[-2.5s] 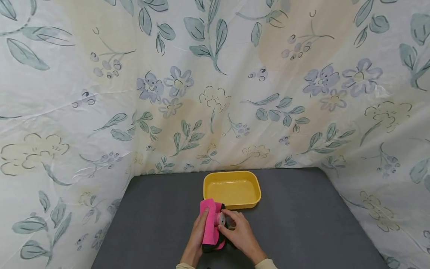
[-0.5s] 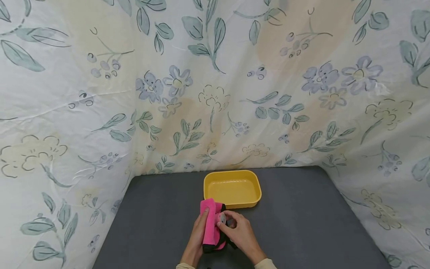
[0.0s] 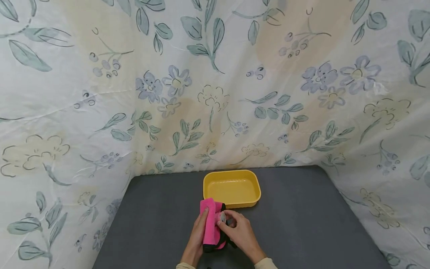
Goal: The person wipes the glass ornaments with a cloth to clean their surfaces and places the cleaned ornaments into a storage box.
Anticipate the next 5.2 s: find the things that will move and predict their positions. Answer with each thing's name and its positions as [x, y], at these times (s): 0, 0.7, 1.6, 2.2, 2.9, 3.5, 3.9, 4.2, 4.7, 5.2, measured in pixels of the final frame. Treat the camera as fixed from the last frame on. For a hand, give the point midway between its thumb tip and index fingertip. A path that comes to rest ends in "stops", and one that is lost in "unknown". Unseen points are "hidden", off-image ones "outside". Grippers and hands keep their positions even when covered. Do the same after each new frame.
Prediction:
glass globe ornament with pink base: [220, 218] [219, 217] [231, 212] [234, 211] [224, 221] [222, 220] [215, 223] [216, 224] [216, 223] [214, 219]
right hand: [221, 218] [220, 218] [236, 204] [235, 204] [221, 220] [216, 220] [213, 222] [214, 223] [214, 223] [213, 219]

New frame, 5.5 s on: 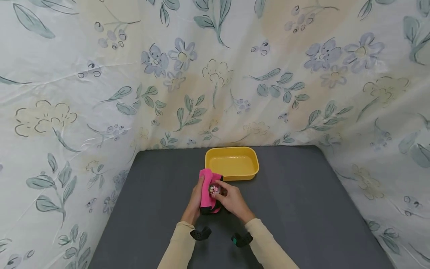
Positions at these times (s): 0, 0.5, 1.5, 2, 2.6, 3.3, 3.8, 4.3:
pink cloth with black trim: [209, 191] [211, 192] [208, 186] [211, 183] stops
glass globe ornament with pink base: [215, 190] [217, 190] [214, 183] [217, 181] [219, 179] stops
left hand: [209, 178] [211, 177] [207, 173] [210, 171] stops
right hand: [215, 188] [217, 188] [215, 182] [217, 180] [219, 177] stops

